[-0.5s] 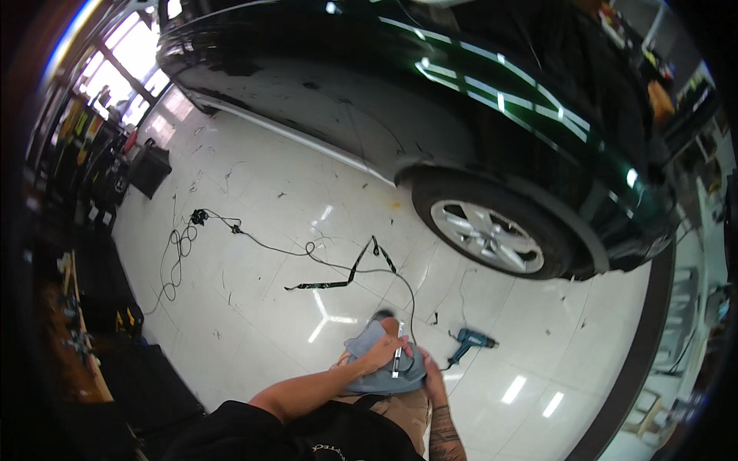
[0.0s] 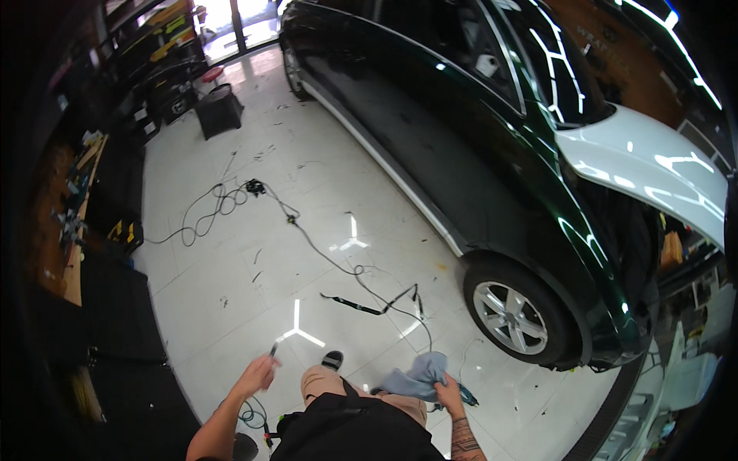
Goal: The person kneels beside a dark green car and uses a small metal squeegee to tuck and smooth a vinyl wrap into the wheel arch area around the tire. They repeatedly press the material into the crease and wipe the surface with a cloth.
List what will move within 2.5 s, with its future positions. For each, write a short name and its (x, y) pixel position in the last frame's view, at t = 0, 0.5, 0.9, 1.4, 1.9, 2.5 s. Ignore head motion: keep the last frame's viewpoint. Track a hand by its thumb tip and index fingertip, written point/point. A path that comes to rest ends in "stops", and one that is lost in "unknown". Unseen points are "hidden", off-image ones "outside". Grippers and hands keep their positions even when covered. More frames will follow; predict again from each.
blue-grey cloth: (415, 377) (365, 361) (383, 360) (340, 365) (365, 357) (359, 350)
left hand: (272, 360)/(278, 368) (253, 417)/(263, 410) (258, 411)/(257, 407) (329, 349)/(333, 337) (354, 370)/(360, 356) (329, 325)/(339, 313)
right hand: (435, 383)/(435, 374) (385, 371)/(382, 364) (402, 363)/(397, 357) (367, 372)/(344, 340) outside (435, 368)/(440, 349)

